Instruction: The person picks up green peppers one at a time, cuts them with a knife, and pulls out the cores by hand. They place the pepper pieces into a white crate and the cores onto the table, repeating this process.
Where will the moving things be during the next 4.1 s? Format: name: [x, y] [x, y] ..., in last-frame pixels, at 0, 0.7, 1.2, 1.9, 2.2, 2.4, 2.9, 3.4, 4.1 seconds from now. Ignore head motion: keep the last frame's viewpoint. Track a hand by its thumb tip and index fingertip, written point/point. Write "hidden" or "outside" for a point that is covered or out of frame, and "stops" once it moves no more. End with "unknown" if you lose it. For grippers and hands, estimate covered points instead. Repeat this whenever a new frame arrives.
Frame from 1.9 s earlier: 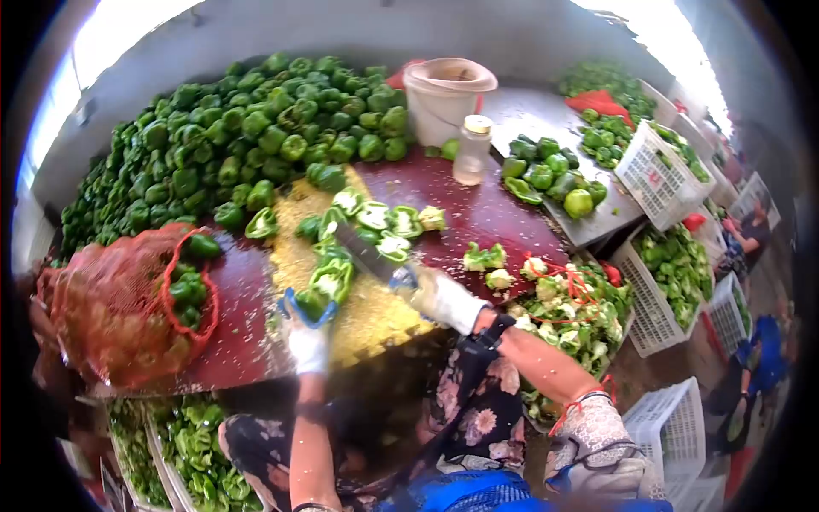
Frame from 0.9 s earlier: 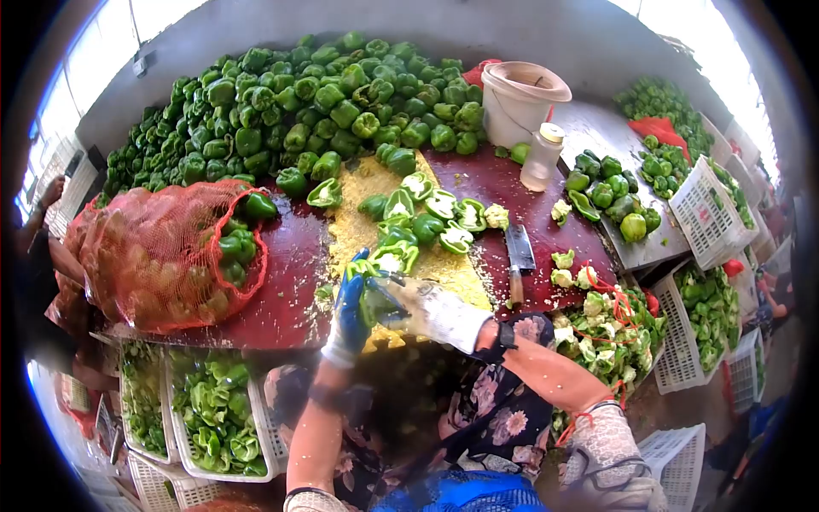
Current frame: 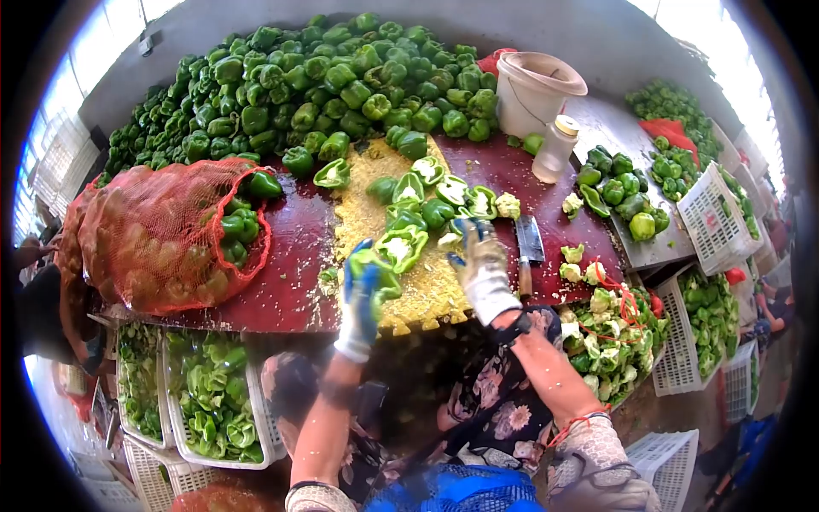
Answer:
green pepper half: [374, 275] [188, 389] hidden hidden hidden hidden hidden hidden hidden
green pepper half: [403, 247] [400, 247] [369, 295] [351, 306] [257, 322] [193, 361] hidden hidden hidden
green pepper half: [404, 221] [404, 221] [404, 221] [404, 221] [404, 221] [401, 224] [410, 242] [354, 299] [358, 311]
left hand: [377, 271]/[377, 247] [167, 395]/[187, 369] [357, 295]/[355, 267] [334, 294]/[341, 278] [227, 331]/[243, 294] [197, 362]/[211, 324] [356, 279]/[371, 278] [327, 284]/[342, 260] [339, 282]/[361, 278]
right hand: [455, 259]/[466, 226] [386, 276]/[395, 241] [381, 325]/[370, 282] [416, 263]/[423, 238] [448, 243]/[457, 212] [410, 236]/[415, 203] [409, 261]/[418, 225] [383, 307]/[385, 267] [377, 333]/[360, 289]

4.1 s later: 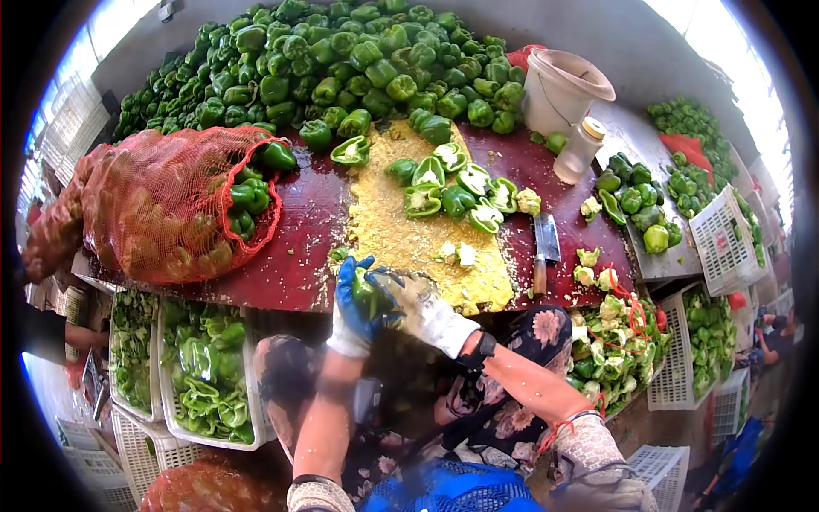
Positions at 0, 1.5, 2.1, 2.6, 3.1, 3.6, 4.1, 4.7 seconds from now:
green pepper half: [367, 294] [385, 284] [390, 297] [377, 287] [400, 263] [196, 316] hidden hidden
green pepper half: [422, 200] [422, 200] [422, 200] [422, 200] [422, 200] [422, 200] [409, 218] [356, 272]
left hand: [352, 263]/[375, 259] [375, 267]/[379, 241] [385, 270]/[400, 257] [356, 262]/[381, 253] [347, 264]/[356, 255] [191, 317]/[204, 296] [331, 263]/[341, 251] [347, 270]/[350, 249]
right hand: [387, 318]/[374, 271] [425, 258]/[430, 230] [403, 313]/[391, 281] [423, 266]/[431, 240] [411, 259]/[417, 244] [429, 189]/[422, 166] [412, 219]/[406, 191] [367, 299]/[378, 263]

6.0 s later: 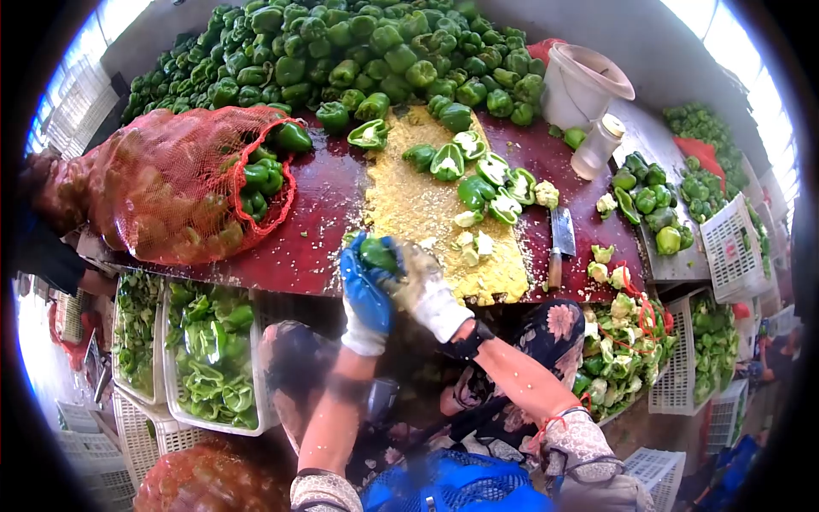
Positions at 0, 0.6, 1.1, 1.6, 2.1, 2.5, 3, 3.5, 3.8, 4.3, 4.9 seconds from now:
green pepper half: [476, 193] [476, 193] [470, 184] [463, 181] [371, 265] [362, 262] [361, 264] [368, 258] [385, 261] [382, 269] [384, 242]
left hand: [347, 253]/[366, 230] [363, 253]/[376, 244] [257, 265]/[283, 244] [367, 251]/[382, 236] [347, 251]/[364, 233] [355, 252]/[355, 232] [346, 254]/[354, 235] [375, 268]/[370, 243] [388, 264]/[386, 238] [372, 254]/[380, 246] [334, 249]/[357, 233]
right hand: [388, 271]/[391, 232] [370, 284]/[378, 240] [481, 208]/[460, 196] [472, 184]/[485, 157] [400, 249]/[405, 225] [388, 283]/[380, 269] [385, 288]/[377, 272] [390, 269]/[379, 263] [387, 268]/[384, 264] [386, 282]/[394, 264] [388, 254]/[391, 235]

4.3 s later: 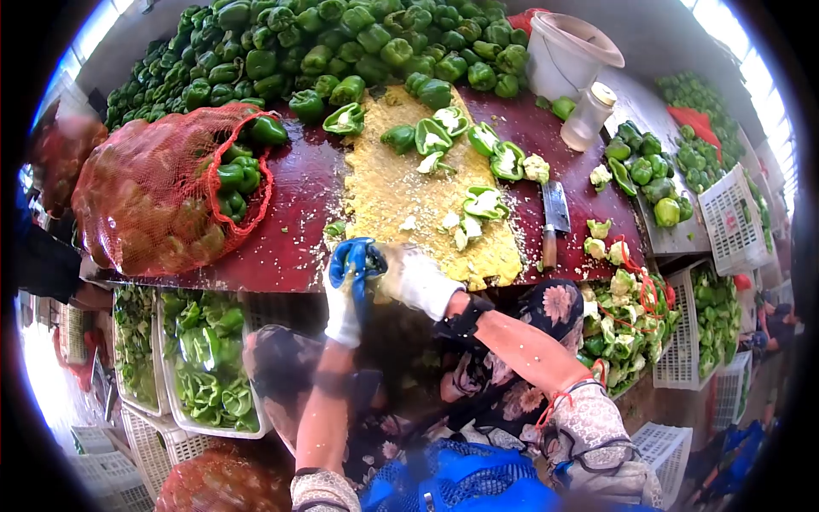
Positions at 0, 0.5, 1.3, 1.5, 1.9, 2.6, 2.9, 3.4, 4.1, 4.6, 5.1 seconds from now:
green pepper half: [362, 262] [360, 234] [170, 341] hidden hidden hidden hidden hidden hidden hidden hidden
green pepper half: [484, 202] [484, 202] [481, 210] [475, 202] [347, 263] [370, 299] [369, 290] [370, 276] [377, 287] [381, 288] [392, 279]
left hand: [350, 248]/[359, 237] [310, 245]/[334, 225] [167, 363]/[190, 303] [327, 258]/[333, 241] [364, 248]/[355, 227] [381, 276]/[380, 241] [364, 264]/[370, 243] [351, 253]/[366, 229] [364, 255]/[379, 230] [372, 254]/[386, 233] [374, 249]/[394, 249]
right hand: [369, 274]/[376, 254] [368, 246]/[371, 225] [492, 223]/[483, 189] [479, 218]/[483, 178] [377, 275]/[376, 237] [387, 306]/[377, 262] [384, 291]/[373, 254] [430, 230]/[435, 208] [382, 297]/[378, 259] [384, 299]/[380, 265] [391, 292]/[400, 262]

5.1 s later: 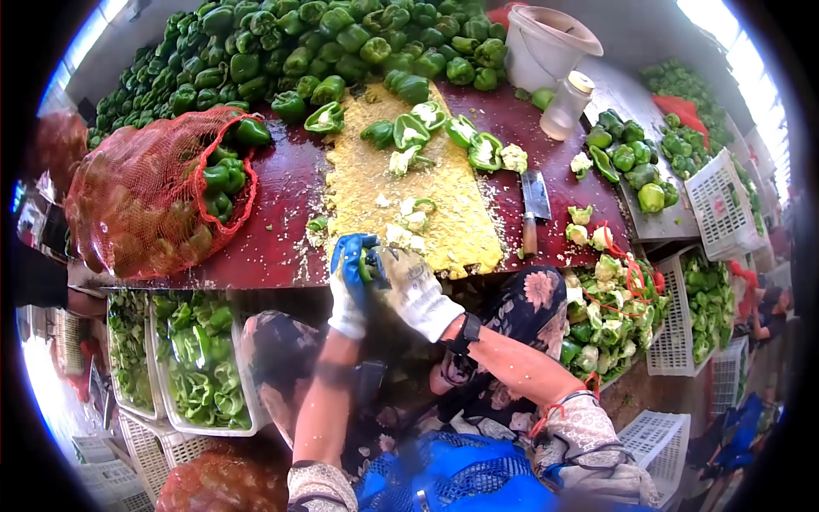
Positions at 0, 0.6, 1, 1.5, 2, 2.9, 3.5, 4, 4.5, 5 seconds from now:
green pepper half: [367, 266] [349, 240] [340, 238] hidden hidden hidden hidden hidden hidden hidden
green pepper half: [411, 132] [411, 132] [411, 132] [411, 132] [411, 131] [349, 214] [337, 261] [371, 209] [215, 385] [215, 385]
left hand: [352, 240]/[371, 239] [312, 237]/[338, 225] [322, 245]/[331, 230] [148, 367]/[157, 332] [282, 235]/[298, 219] [302, 227]/[316, 209] [301, 235]/[313, 217] [285, 245]/[297, 232] [280, 262]/[288, 246] [284, 249]/[292, 234]
right hand: [370, 282]/[378, 252] [358, 262]/[359, 225] [359, 247]/[351, 224] [379, 228]/[379, 212] [392, 169]/[396, 148] [347, 227]/[342, 203] [380, 224]/[371, 201] [353, 223]/[362, 197] [198, 306]/[199, 276] [397, 133]/[402, 119]

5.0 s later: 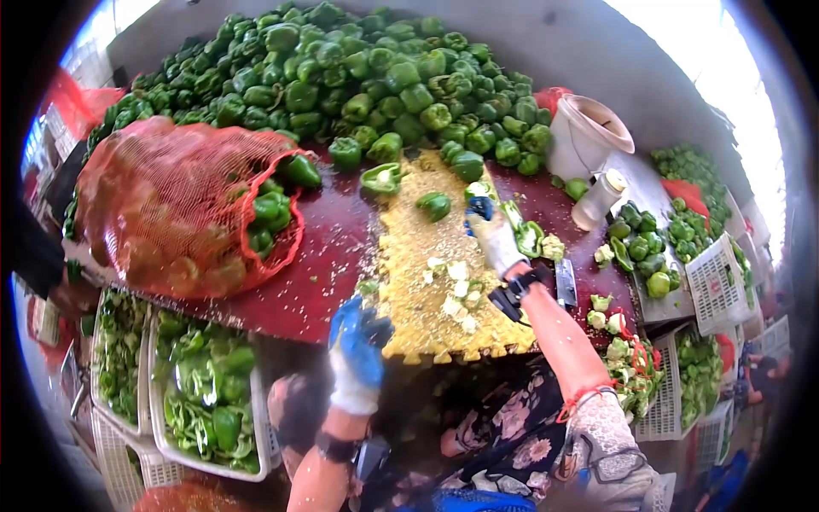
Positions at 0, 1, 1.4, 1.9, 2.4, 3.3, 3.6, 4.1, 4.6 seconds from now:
green pepper half: [434, 205] [364, 305] [394, 301] [407, 291] [395, 303] [402, 298] [415, 292] [433, 252] [320, 295]
left hand: [351, 313]/[357, 297] [336, 297]/[358, 281] [381, 290]/[379, 276] [399, 295]/[405, 288] [401, 302]/[408, 292] [411, 309]/[397, 285] [428, 321]/[403, 280] [418, 314]/[395, 280] [314, 312]/[320, 291]
right hand: [466, 214]/[470, 200] [394, 320]/[405, 280] [406, 304]/[409, 292] [424, 302]/[430, 280] [418, 316]/[423, 283] [411, 314]/[416, 278] [419, 304]/[424, 277] [444, 259]/[459, 239] [392, 279]/[389, 251]

